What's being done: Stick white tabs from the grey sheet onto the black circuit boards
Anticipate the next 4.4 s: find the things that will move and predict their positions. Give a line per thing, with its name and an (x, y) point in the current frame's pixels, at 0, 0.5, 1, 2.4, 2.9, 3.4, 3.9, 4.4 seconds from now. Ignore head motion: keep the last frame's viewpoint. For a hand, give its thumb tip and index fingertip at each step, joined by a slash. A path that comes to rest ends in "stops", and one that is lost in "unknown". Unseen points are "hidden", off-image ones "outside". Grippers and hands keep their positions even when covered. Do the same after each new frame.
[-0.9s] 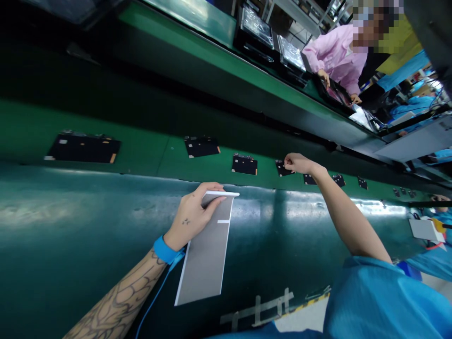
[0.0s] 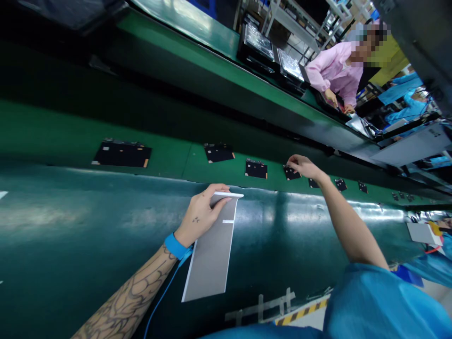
left hand: (228, 197)/(228, 190) (229, 196)/(229, 191) (229, 196)/(226, 193) (231, 198)/(226, 198) (232, 198)/(224, 200) (233, 203)/(227, 200) stops
right hand: (287, 164)/(286, 166) (269, 165)/(270, 166) (276, 160)/(278, 161) (247, 200)/(242, 198) (245, 198)/(242, 198) stops

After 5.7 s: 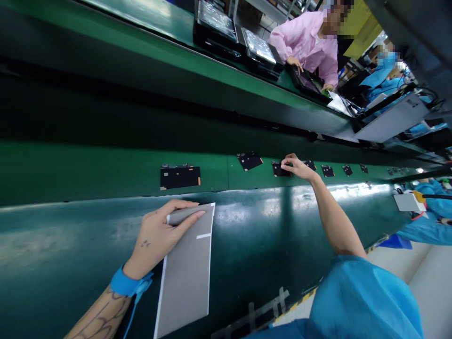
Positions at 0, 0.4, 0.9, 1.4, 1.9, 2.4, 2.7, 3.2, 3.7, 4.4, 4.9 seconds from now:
grey sheet of adhesive tabs: (188, 268) (188, 268) (198, 256) (201, 257) (204, 257) stops
black circuit board: (249, 161) (249, 161) (249, 161) (249, 161) (249, 161) (249, 161) (249, 161) (249, 161) (279, 162) (274, 169) (274, 169)
left hand: (202, 212)/(196, 209) (202, 212)/(196, 209) (220, 205)/(217, 204) stops
right hand: (280, 167)/(281, 168) (281, 167)/(282, 168) (245, 196)/(242, 192) (236, 205)/(231, 203) (234, 204)/(231, 203) (276, 157)/(277, 159) (277, 155)/(277, 157) (276, 156)/(277, 158) (277, 170)/(277, 155) (229, 205)/(226, 204) (232, 203)/(228, 202)

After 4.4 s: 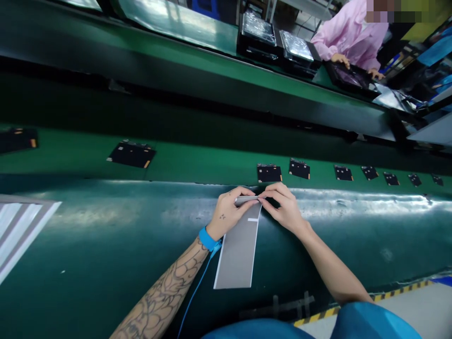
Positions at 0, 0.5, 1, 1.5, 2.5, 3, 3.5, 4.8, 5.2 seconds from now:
right hand: (261, 200)/(258, 198) (263, 198)/(260, 197) (310, 164)/(311, 166) (308, 167)/(308, 168) (261, 200)/(256, 199) (266, 198)/(265, 198) (305, 170)/(305, 171) (256, 198)/(253, 197) (257, 199)/(255, 198)

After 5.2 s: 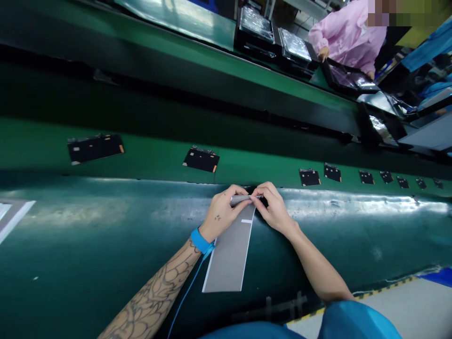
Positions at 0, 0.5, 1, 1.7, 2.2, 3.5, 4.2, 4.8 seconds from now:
grey sheet of adhesive tabs: (230, 245) (232, 245) (232, 246) (233, 248) (216, 246) (209, 241) (203, 243) (205, 244)
left hand: (250, 198)/(246, 197) (251, 199)/(245, 197) (253, 199)/(244, 197) (245, 203)/(246, 198) (225, 197)/(227, 195) stops
right hand: (253, 199)/(251, 198) (318, 170)/(318, 172) (316, 175)/(316, 177) (310, 173)/(310, 173) (231, 196)/(228, 194) (256, 160)/(258, 162) (228, 191)/(227, 188) (229, 195)/(227, 192)

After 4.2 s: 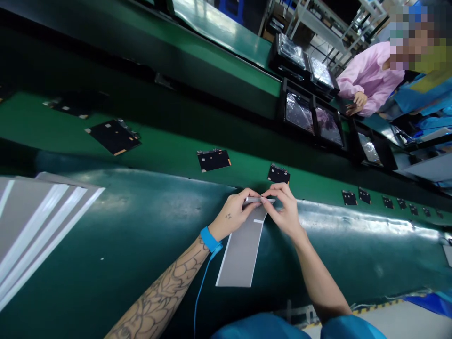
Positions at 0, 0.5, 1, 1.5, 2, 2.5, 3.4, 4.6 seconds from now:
grey sheet of adhesive tabs: (242, 244) (241, 245) (241, 245) (241, 246) (236, 247) (213, 250) (215, 249) (216, 247)
left hand: (259, 202)/(260, 201) (260, 202)/(260, 201) (259, 202)/(259, 201) (259, 203)/(259, 201) (249, 203)/(249, 201) (232, 201)/(235, 200) (234, 199)/(236, 198) (237, 199)/(238, 198)
right hand: (265, 199)/(263, 196) (262, 202)/(260, 199) (292, 173)/(291, 175) (292, 175)/(290, 176) (310, 169)/(310, 168) (232, 202)/(227, 199) (256, 175)/(257, 177) (264, 169)/(264, 168)

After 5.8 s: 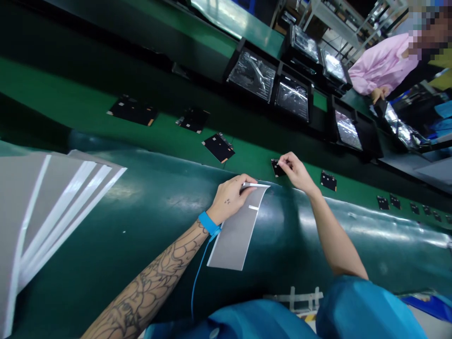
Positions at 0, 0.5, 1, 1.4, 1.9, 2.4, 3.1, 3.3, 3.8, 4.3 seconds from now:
right hand: (278, 164)/(278, 167) (287, 165)/(288, 167) (290, 166)/(290, 169) (278, 170)/(279, 168) (252, 185)/(252, 186) (262, 159)/(262, 161) (266, 159)/(265, 161) (266, 160)/(266, 162) (268, 168)/(268, 167) (245, 182)/(246, 181)

